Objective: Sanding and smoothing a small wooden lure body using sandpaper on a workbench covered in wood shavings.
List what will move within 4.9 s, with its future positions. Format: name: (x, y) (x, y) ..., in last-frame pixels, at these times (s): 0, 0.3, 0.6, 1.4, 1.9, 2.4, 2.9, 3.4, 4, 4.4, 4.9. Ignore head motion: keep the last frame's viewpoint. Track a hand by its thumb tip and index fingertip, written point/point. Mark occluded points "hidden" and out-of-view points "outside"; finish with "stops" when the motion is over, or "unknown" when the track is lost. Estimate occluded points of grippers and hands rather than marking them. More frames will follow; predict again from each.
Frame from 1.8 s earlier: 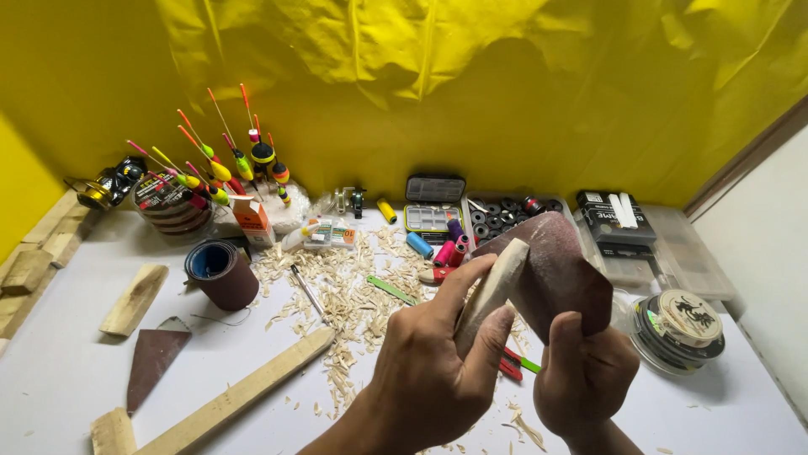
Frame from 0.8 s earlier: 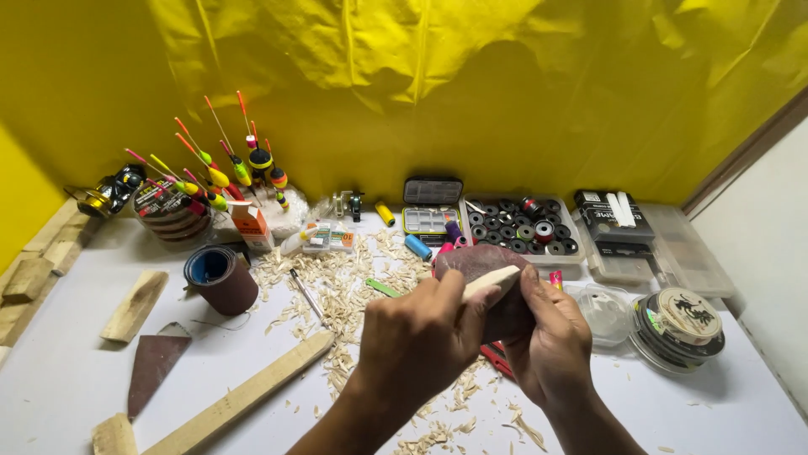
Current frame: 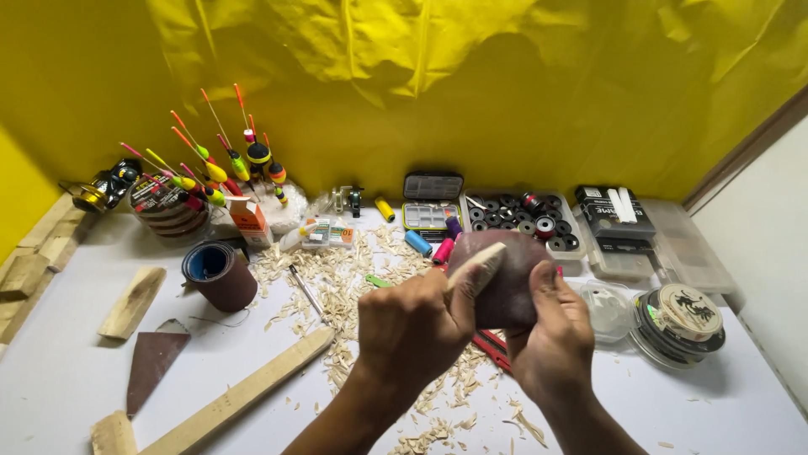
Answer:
carved wooden lure body: (472, 272) (482, 279) (481, 275) (485, 273) (491, 280) (478, 269) (447, 260) (470, 367) (484, 341) (448, 260) (453, 262)
curved maroon sandpaper sheet: (505, 279) (516, 269) (517, 271) (521, 269) (522, 277) (531, 268) (536, 272) (552, 257) (549, 255) (527, 267) (513, 282)
left hand: (475, 273)/(442, 306) (483, 276)/(441, 310) (481, 275)/(438, 313) (480, 272)/(441, 306) (490, 280)/(441, 319) (513, 297)/(447, 279) (463, 274)/(483, 271) (478, 312)/(453, 330) (472, 346)/(459, 359) (434, 298)/(469, 268) (470, 272)/(475, 281)
right hand: (544, 264)/(515, 245) (556, 262)/(520, 248) (568, 259)/(528, 243) (566, 253)/(525, 240) (559, 262)/(519, 258) (559, 275)/(519, 257) (576, 262)/(559, 241) (596, 250)/(582, 234) (589, 251)/(581, 229) (556, 258)/(552, 240) (543, 269)/(540, 238)

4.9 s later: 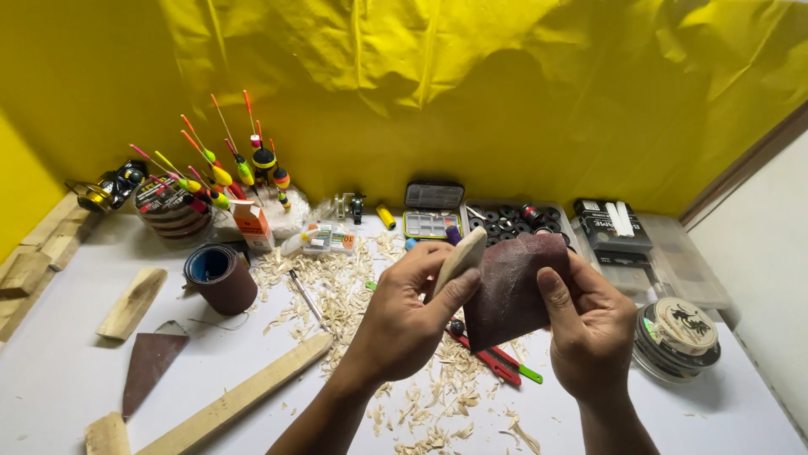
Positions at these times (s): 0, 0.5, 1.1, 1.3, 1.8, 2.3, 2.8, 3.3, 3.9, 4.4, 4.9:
carved wooden lure body: (458, 265) (477, 305) (485, 282) (483, 284) (500, 283) (526, 290) (506, 297) (523, 288) (541, 284) (510, 313) (506, 317)
curved maroon sandpaper sheet: (515, 288) (520, 288) (510, 247) (509, 249) (483, 248) (487, 260) (481, 271) (481, 293) (490, 299) stops
left hand: (474, 276)/(478, 285) (498, 311)/(515, 300) (510, 294)/(518, 282) (507, 299)/(510, 273) (479, 282)/(490, 255) (473, 313)/(491, 253) (467, 313)/(492, 251) (465, 313)/(487, 257) (480, 336)/(513, 272) (465, 339)/(511, 276) (472, 345)/(519, 283)
right hand: (545, 276)/(542, 245) (543, 280)/(534, 261) (478, 325)/(498, 284) (489, 324)/(499, 284) (512, 302)/(520, 281) (530, 314)/(556, 270) (523, 312)/(533, 298) (539, 305)/(551, 280) (547, 297)/(560, 288) (517, 323)/(529, 326) (522, 327)/(527, 329)

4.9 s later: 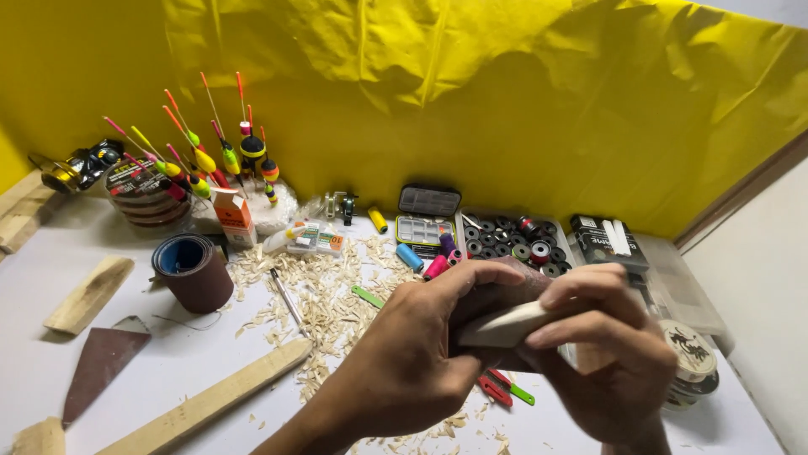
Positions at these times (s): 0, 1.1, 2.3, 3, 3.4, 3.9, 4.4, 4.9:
carved wooden lure body: (515, 325) (519, 335) (517, 328) (510, 341) (513, 334) (515, 310) (518, 293) (494, 311)
curved maroon sandpaper sheet: (495, 302) (503, 312) (504, 305) (505, 309) (503, 307) (492, 296) (485, 311) (480, 288)
left hand: (474, 357)/(531, 286) (498, 373)/(538, 300) (499, 372)/(538, 294) (499, 366)/(554, 302) (479, 369)/(551, 294) (469, 346)/(522, 279) (469, 338)/(508, 270) (481, 337)/(512, 272)
right hand: (530, 338)/(536, 340) (532, 348)/(539, 352) (540, 339)/(544, 341) (526, 352)/(529, 357) (531, 341)/(529, 351) (526, 324)/(532, 326) (526, 310)/(541, 300) (504, 319)/(513, 323)

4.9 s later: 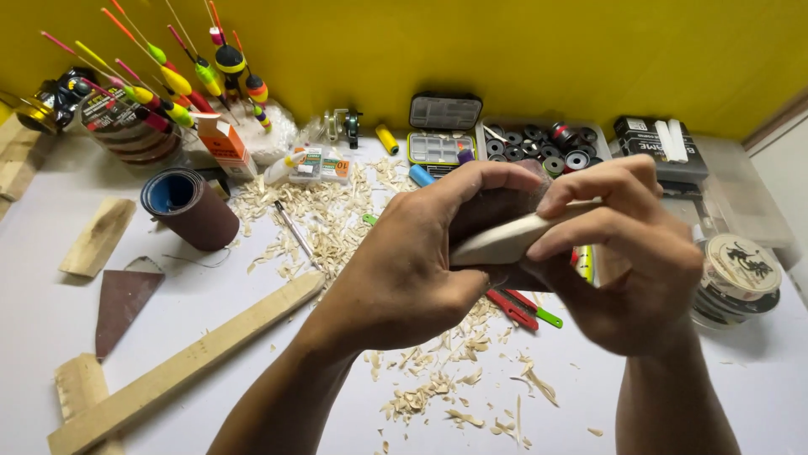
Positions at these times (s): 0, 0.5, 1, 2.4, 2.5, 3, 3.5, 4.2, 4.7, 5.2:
carved wooden lure body: (515, 239) (519, 246) (565, 214) (551, 223) (515, 249) (533, 239) (575, 216) (519, 250) (528, 248) (546, 239)
curved maroon sandpaper sheet: (497, 212) (502, 217) (521, 244) (520, 253) (499, 221) (511, 220) (519, 248) (502, 221) (512, 221) (522, 265)
left hand: (498, 271)/(540, 190) (505, 281)/(552, 197) (498, 282)/(552, 189) (492, 284)/(545, 200) (527, 290)/(551, 206) (518, 290)/(552, 202) (523, 288)/(549, 203) (522, 291)/(559, 208) (528, 299)/(554, 203) (516, 299)/(557, 206)
right hand: (528, 248)/(539, 252) (536, 249)/(537, 264) (573, 234)/(589, 227) (561, 229)/(580, 237) (519, 264)/(524, 270) (551, 239)/(555, 255) (582, 229)/(602, 230) (535, 252)/(529, 273) (545, 268)/(546, 275) (590, 254)/(590, 251)

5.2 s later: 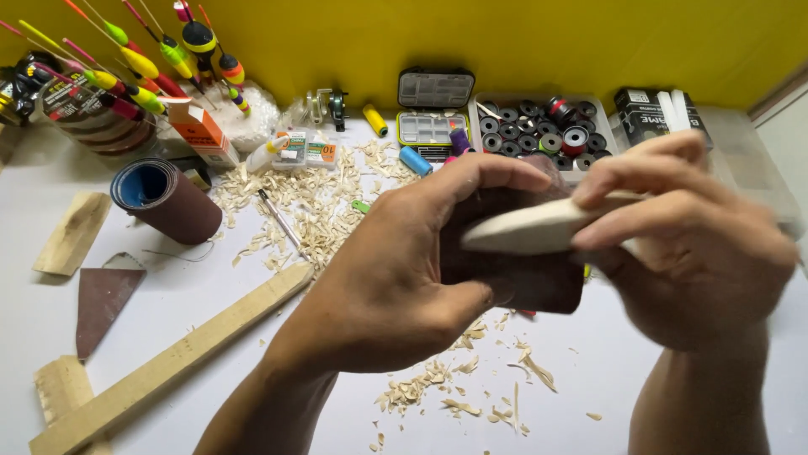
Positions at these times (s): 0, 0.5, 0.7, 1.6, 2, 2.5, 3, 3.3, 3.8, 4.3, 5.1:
carved wooden lure body: (540, 227) (554, 220) (522, 242) (527, 240) (560, 213) (551, 218) (518, 243) (526, 231) (517, 244) stops
curved maroon sandpaper sheet: (513, 259) (508, 248) (502, 215) (501, 211) (508, 239) (501, 244) (501, 213) (505, 257) (511, 276) (521, 282) (519, 279)
left hand: (507, 297)/(551, 192) (509, 289)/(548, 190) (499, 286)/(547, 198) (493, 279)/(546, 191) (478, 279)/(544, 179) (484, 273)/(533, 179) (513, 285)/(548, 196) (475, 279)/(543, 189) (499, 284)/(548, 191) (505, 294)/(558, 221) (510, 295)/(556, 213)
right hand: (588, 244)/(589, 241) (596, 246)/(605, 245) (560, 269)/(568, 257) (579, 267)/(592, 262) (594, 237)/(630, 244) (592, 237)/(619, 249) (567, 246)/(592, 286) (579, 239)/(608, 284) (546, 273)/(593, 294) (571, 263)/(599, 307) (578, 255)/(613, 305)

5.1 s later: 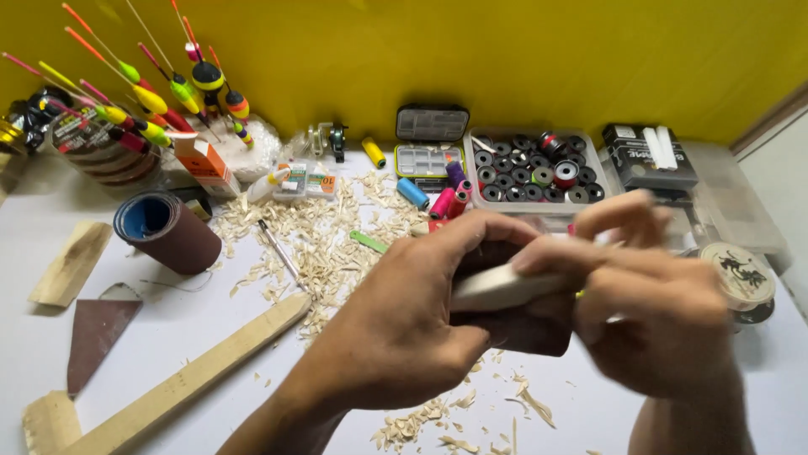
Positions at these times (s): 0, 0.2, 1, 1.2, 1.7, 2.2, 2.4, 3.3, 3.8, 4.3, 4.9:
carved wooden lure body: (513, 287) (559, 265) (640, 217) (561, 243) (542, 257) (538, 255) (534, 255) (477, 175) (465, 165) (444, 160) (495, 221)
curved maroon sandpaper sheet: (513, 317) (508, 291) (478, 245) (472, 265) (496, 292) (514, 306) (509, 296) (523, 235) (556, 244) (599, 217) (592, 242)
left hand: (504, 333)/(546, 256) (487, 329)/(540, 238) (454, 301)/(494, 202) (500, 303)/(519, 221) (520, 293)/(521, 263) (519, 278)/(521, 253) (506, 263)/(520, 246) (483, 219)/(492, 197) (480, 206)/(487, 177) (444, 189)/(486, 186) (520, 261)/(514, 188)
right hand: (568, 296)/(603, 344) (602, 296)/(650, 324) (673, 251)/(664, 190) (623, 261)/(650, 239) (615, 243)/(616, 223) (610, 251)/(614, 221) (604, 249)/(612, 213) (642, 240)/(605, 159) (569, 263)/(566, 236) (615, 258)/(635, 275) (574, 278)/(590, 303)

